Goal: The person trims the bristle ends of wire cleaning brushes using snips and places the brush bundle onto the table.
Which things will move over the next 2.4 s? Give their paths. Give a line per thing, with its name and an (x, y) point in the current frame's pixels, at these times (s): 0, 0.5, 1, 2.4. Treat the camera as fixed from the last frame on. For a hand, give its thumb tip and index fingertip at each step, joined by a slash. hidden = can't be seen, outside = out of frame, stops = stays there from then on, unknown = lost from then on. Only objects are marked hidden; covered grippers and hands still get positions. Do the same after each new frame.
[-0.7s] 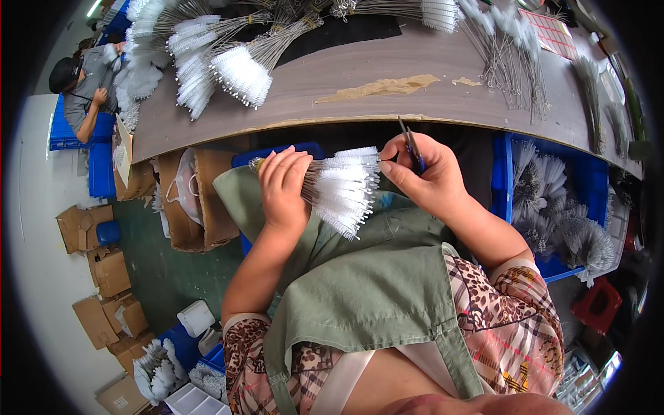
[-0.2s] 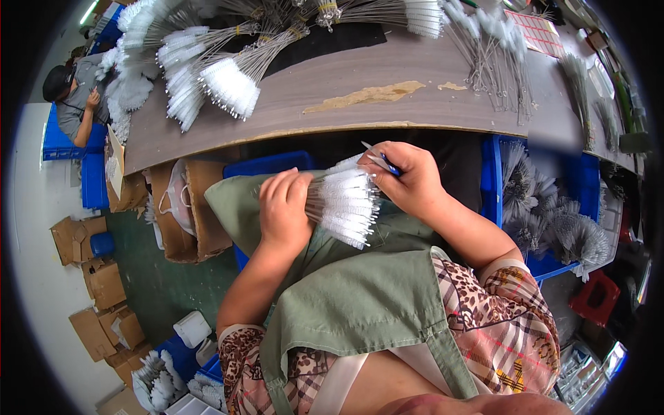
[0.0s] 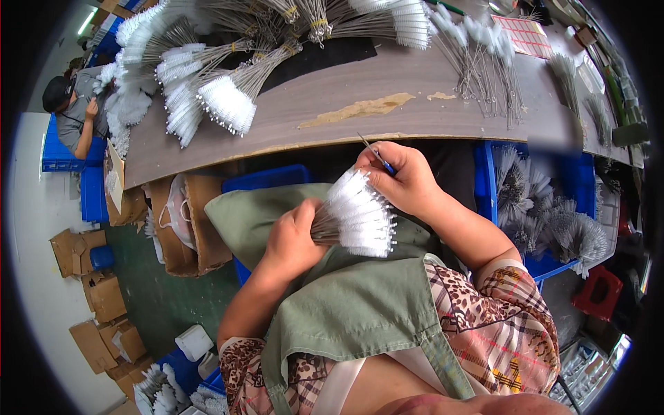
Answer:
bundle of white wire brushes: (351, 216) (228, 167) (256, 106) (308, 105)
blue-handled snips: (379, 157) (552, 321) hidden hidden
left hand: (329, 231)/(316, 204) (284, 197)/(262, 160) (317, 132)/(295, 89) (340, 107)/(321, 72)
right hand: (362, 170)/(365, 163) (554, 359)/outside (544, 138)/(417, 188) (177, 144)/(205, 89)

